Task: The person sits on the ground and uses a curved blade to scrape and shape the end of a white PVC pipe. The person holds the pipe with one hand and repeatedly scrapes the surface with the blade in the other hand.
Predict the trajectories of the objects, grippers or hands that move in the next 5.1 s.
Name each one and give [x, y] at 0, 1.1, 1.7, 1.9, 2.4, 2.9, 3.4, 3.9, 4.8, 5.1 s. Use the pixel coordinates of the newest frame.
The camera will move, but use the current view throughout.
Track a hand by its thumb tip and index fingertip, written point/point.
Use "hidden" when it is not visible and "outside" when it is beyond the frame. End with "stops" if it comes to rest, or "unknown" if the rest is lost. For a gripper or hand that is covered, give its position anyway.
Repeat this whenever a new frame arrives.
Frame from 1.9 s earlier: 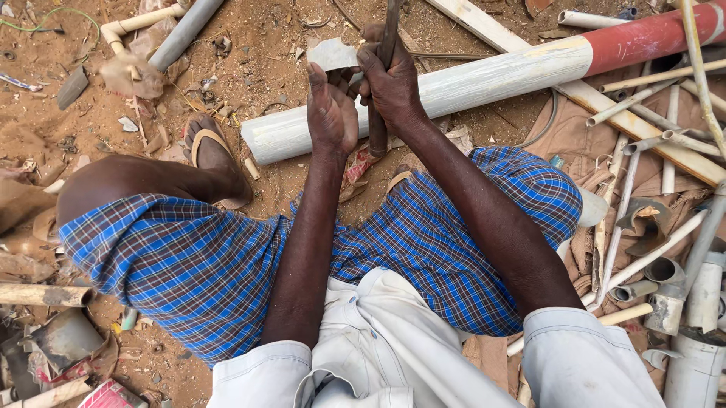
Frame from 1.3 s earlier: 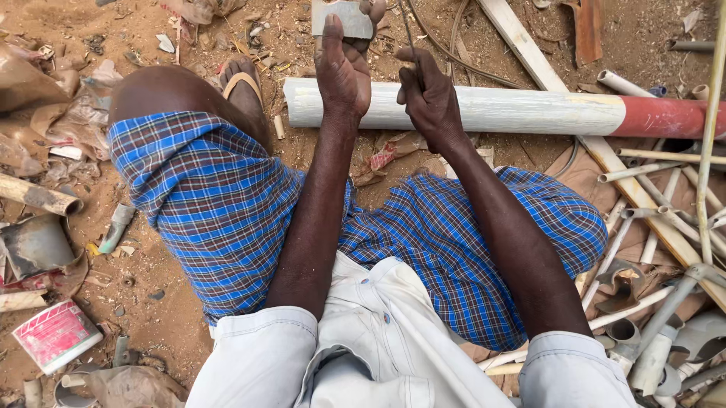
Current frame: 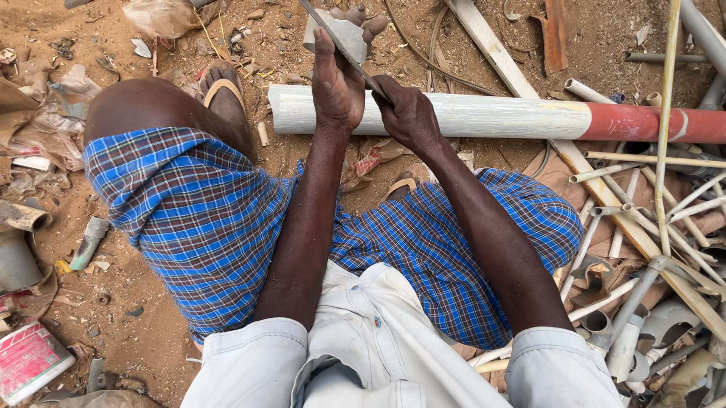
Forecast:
curved metal blade with handle: [361, 71] [361, 74] [363, 77] [369, 73] [364, 79] [368, 78] [375, 74] [379, 72] [374, 75] [373, 80]
small curved grey PVC pipe piece: [338, 36] [336, 39] [340, 46] [350, 43] [343, 50] [347, 47] [345, 52] stops
left hand: [315, 37]/[341, 11] [318, 43]/[347, 19] [324, 42]/[349, 24] [328, 45]/[355, 31] [325, 48]/[354, 28] [331, 46]/[360, 33] [340, 44]/[367, 38] [345, 45]/[365, 38] [339, 50]/[365, 40] [336, 51]/[368, 37]
right hand: [375, 94]/[372, 85] [377, 92]/[372, 91] [381, 93]/[375, 91] [386, 88]/[380, 88] [384, 93]/[377, 85] [386, 93]/[379, 85] [396, 88]/[389, 84] [404, 82]/[395, 78] [396, 95]/[391, 79] [391, 98]/[383, 88]

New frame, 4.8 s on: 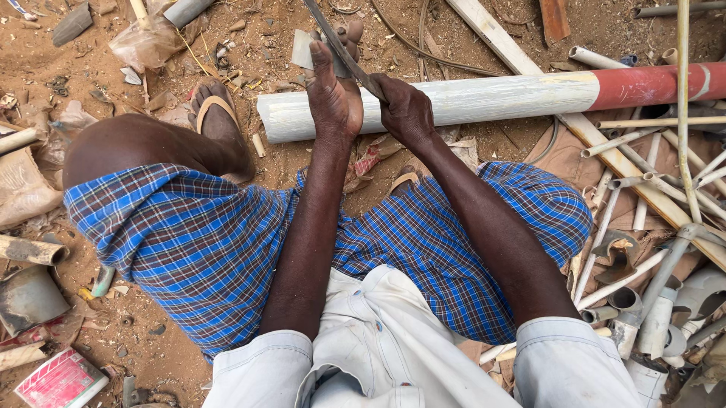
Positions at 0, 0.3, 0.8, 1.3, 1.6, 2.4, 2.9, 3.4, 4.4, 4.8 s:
curved metal blade with handle: [355, 70] [354, 76] [356, 76] [355, 78] [363, 71] [359, 76] [368, 73] [357, 84] [355, 86] [364, 89]
small curved grey PVC pipe piece: [319, 53] [324, 54] [333, 50] [328, 52] [332, 56] [328, 54] [335, 55] [335, 54] [335, 60] [331, 65]
left hand: [313, 50]/[340, 36] [309, 52]/[343, 32] [313, 52]/[341, 31] [313, 53]/[346, 32] [323, 48]/[347, 40] [310, 48]/[346, 38] [299, 52]/[342, 33] [300, 55]/[336, 38] [304, 59]/[335, 38] [311, 54]/[341, 45]
right hand: [380, 88]/[373, 73] [375, 92]/[365, 83] [379, 88]/[368, 80] [378, 90]/[367, 77] [386, 83]/[376, 70] [384, 85]/[370, 71] [387, 85]/[377, 74] [384, 91]/[370, 85] [387, 98]/[372, 88] [396, 90]/[382, 86]

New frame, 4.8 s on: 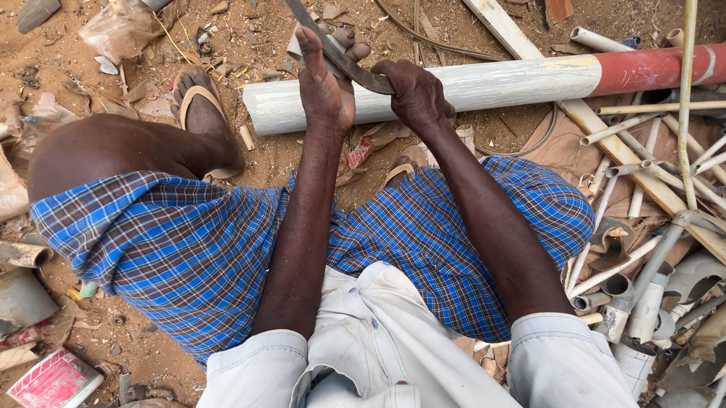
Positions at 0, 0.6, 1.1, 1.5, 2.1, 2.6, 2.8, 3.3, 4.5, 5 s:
curved metal blade with handle: [356, 74] [359, 75] [355, 82] [361, 79] [363, 80] [364, 79] [382, 68] [366, 66] [357, 84] [358, 83]
small curved grey PVC pipe piece: [321, 49] [322, 39] [324, 37] [317, 34] [320, 36] [327, 43] [316, 43] [320, 43] [332, 49] [331, 53]
left hand: [299, 37]/[330, 26] [304, 43]/[343, 35] [303, 50]/[348, 43] [314, 51]/[344, 54] [315, 51]/[338, 66] [309, 44]/[334, 26] [306, 43]/[324, 33] [318, 45]/[330, 31] [304, 54]/[336, 28] [309, 51]/[347, 39]
right hand: [391, 74]/[375, 70] [391, 81]/[374, 73] [379, 100]/[367, 90] [391, 88]/[379, 84] [392, 87]/[378, 80] [388, 97]/[373, 87] [387, 88]/[377, 85] [379, 86]/[366, 81] [375, 101]/[369, 101] [381, 96]/[368, 86]

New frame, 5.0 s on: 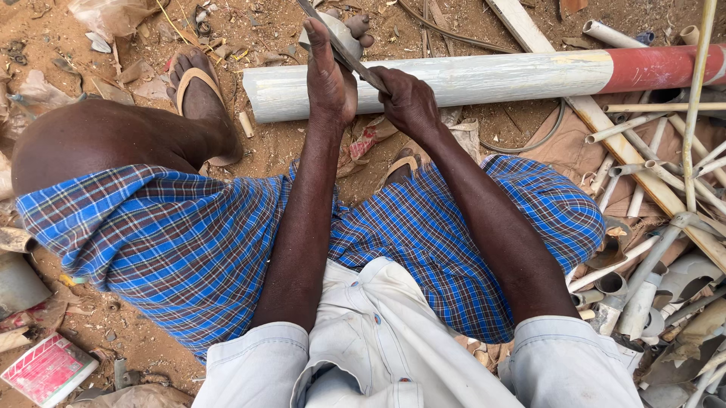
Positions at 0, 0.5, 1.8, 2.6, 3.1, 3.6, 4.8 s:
curved metal blade with handle: [360, 69] [365, 63] [366, 67] [363, 75] [343, 71] [333, 67] [359, 67]
small curved grey PVC pipe piece: [332, 36] [324, 39] [328, 41] [333, 47] [319, 53] [314, 57] [341, 34]
left hand: [309, 34]/[350, 22] [316, 33]/[349, 24] [318, 36]/[348, 27] [313, 38]/[348, 27] [306, 28]/[323, 26] [294, 30]/[308, 31] [313, 27]/[345, 21]

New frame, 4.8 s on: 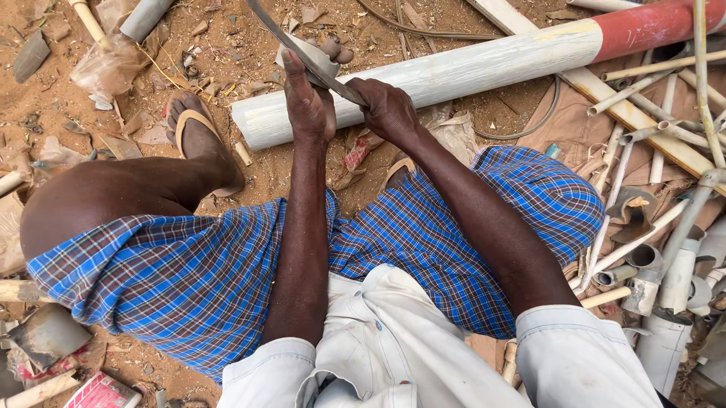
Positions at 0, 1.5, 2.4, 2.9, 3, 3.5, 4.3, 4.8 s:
left hand: [280, 59]/[312, 46] [286, 60]/[318, 51] [283, 61]/[324, 53] [292, 58]/[326, 57] [289, 58]/[320, 54] [297, 59]/[326, 58] [293, 63]/[327, 50] [292, 62]/[319, 47]
right hand: [360, 96]/[347, 89] [366, 91]/[352, 85] [358, 100]/[351, 99] [369, 85]/[355, 79] [364, 94]/[352, 87] [374, 84]/[360, 78] [365, 92]/[351, 85] [361, 103]/[344, 98]

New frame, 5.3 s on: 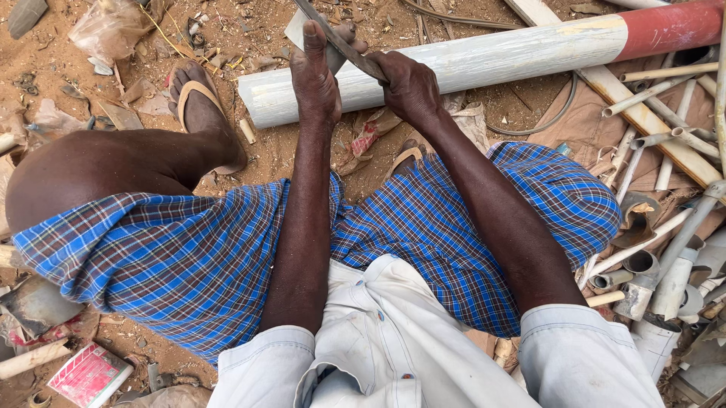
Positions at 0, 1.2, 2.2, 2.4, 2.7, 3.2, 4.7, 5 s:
curved metal blade with handle: [357, 59] [350, 67] [354, 66] [351, 66] [351, 68] [350, 67] [348, 68] [332, 64]
left hand: [308, 34]/[334, 27] [297, 44]/[339, 41] [300, 40]/[333, 49] [296, 43]/[333, 42] [296, 39]/[336, 39] [301, 39]/[330, 42] [298, 40]/[323, 44] [290, 34]/[317, 48]
right hand: [381, 70]/[369, 62] [378, 75]/[368, 74] [384, 69]/[370, 65] [378, 75]/[364, 68] [375, 79]/[363, 71] [372, 91]/[357, 84] [369, 83]/[356, 79] [365, 88]/[350, 76]

